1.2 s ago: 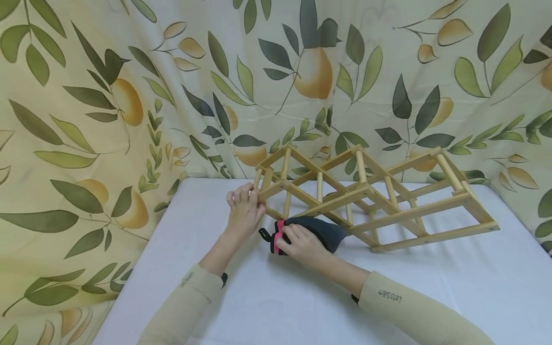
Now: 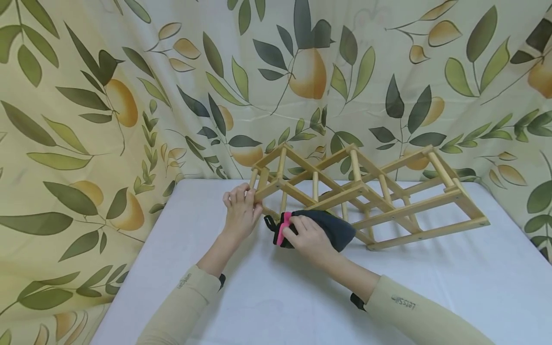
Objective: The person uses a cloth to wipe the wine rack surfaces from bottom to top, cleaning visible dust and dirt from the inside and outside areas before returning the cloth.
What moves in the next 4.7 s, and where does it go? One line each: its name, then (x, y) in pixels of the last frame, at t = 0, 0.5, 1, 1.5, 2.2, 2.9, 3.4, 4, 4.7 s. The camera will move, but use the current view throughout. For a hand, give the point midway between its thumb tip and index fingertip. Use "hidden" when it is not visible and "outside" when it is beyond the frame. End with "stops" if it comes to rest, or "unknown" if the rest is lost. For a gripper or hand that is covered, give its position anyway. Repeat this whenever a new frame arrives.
wooden lattice wine rack: (354, 195) (353, 194) (353, 194) (352, 194) (332, 189) (327, 189) (328, 188) (327, 189) (321, 193)
dark cloth with pink trim: (314, 230) (325, 227) (306, 235) (325, 234) (402, 240) (423, 238) stops
left hand: (267, 198) (267, 198) (267, 198) (266, 199) (267, 218) (261, 208) (282, 179) (286, 184) (286, 193)
right hand: (300, 228) (308, 224) (291, 236) (308, 238) (375, 243) (392, 242) (395, 241) (394, 236) (395, 236)

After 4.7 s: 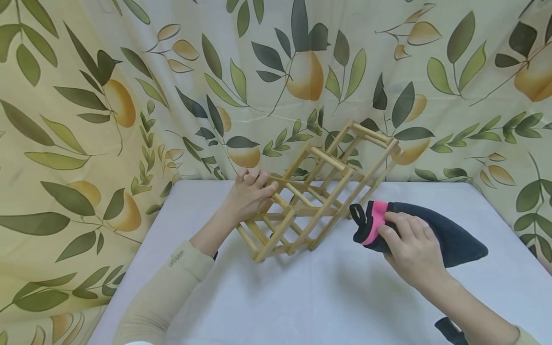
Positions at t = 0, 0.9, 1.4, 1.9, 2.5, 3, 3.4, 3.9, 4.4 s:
wooden lattice wine rack: (318, 193) (317, 198) (323, 201) (326, 206) (326, 207) (331, 214) stops
dark cloth with pink trim: (419, 232) (438, 228) (455, 227) (460, 228) (463, 227) (466, 224) (469, 225) stops
left hand: (284, 193) (294, 202) (307, 210) (321, 219) (315, 220) (331, 232) (334, 232) (311, 197) (313, 200)
right hand: (391, 233) (407, 228) (420, 227) (426, 226) (430, 224) (432, 221) (435, 221) (436, 220) (439, 220)

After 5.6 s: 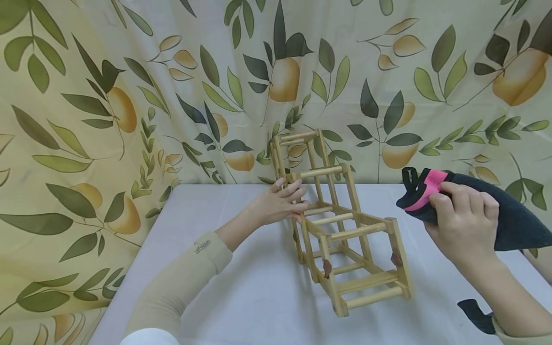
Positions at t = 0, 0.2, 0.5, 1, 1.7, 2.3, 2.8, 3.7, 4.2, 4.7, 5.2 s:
wooden lattice wine rack: (329, 215) (327, 213) (322, 209) (307, 205) (306, 204) (299, 201) stops
dark cloth with pink trim: (474, 208) (477, 205) (486, 201) (485, 201) (476, 201) (471, 201) (470, 203) (458, 220) (439, 216) (429, 215) (424, 214)
left hand: (313, 212) (314, 212) (314, 214) (316, 212) (305, 197) (317, 200) (316, 194) (237, 191) (240, 188) (268, 192) (270, 200)
right hand: (440, 203) (444, 198) (454, 194) (454, 196) (445, 196) (440, 195) (439, 197) (433, 213) (414, 212) (402, 210) (402, 209)

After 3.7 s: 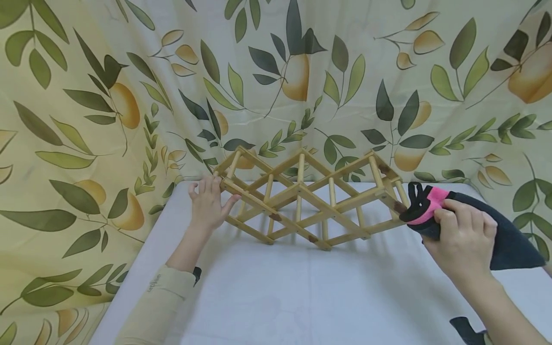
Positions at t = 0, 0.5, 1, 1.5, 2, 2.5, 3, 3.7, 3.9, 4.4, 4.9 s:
dark cloth with pink trim: (470, 225) (449, 220) (438, 218) (433, 217) (436, 223) (429, 219) (428, 218) (429, 220) (441, 231) (464, 192) (426, 177)
left hand: (240, 190) (242, 187) (271, 192) (273, 200) stops
right hand: (442, 217) (422, 215) (409, 213) (409, 212) (414, 215) (407, 213) (407, 211) (409, 213) (418, 219) (439, 184) (405, 179)

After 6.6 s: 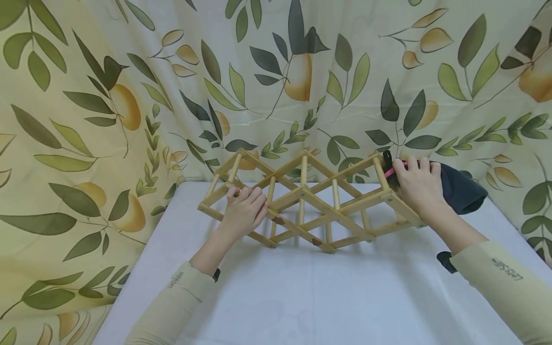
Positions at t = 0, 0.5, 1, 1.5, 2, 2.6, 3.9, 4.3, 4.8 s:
wooden lattice wine rack: (303, 200) (303, 200) (303, 200) (303, 200) (303, 200) (302, 200) (325, 199) (342, 198) (346, 197)
dark cloth with pink trim: (436, 184) (438, 182) (438, 184) (438, 183) (438, 181) (438, 181) (485, 222) (443, 239) (391, 239)
left hand: (275, 202) (275, 203) (275, 203) (274, 203) (275, 203) (274, 202) (297, 200) (314, 200) (307, 195)
right hand: (406, 174) (408, 173) (408, 173) (408, 173) (407, 173) (409, 173) (447, 212) (412, 232) (366, 235)

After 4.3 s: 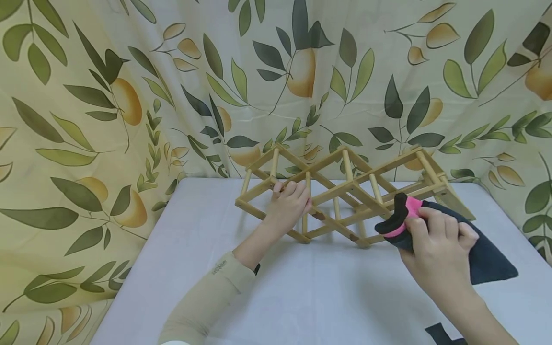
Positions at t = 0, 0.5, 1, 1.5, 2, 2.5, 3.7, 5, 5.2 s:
dark cloth with pink trim: (447, 238) (394, 237) (353, 227) (340, 225) (337, 222) (339, 224) (347, 231) (389, 239) (394, 241)
left hand: (317, 197) (310, 192) (278, 185) stops
right hand: (415, 230) (369, 233) (338, 229) (324, 222) (324, 215) (328, 217) (331, 222) (372, 227) (377, 231)

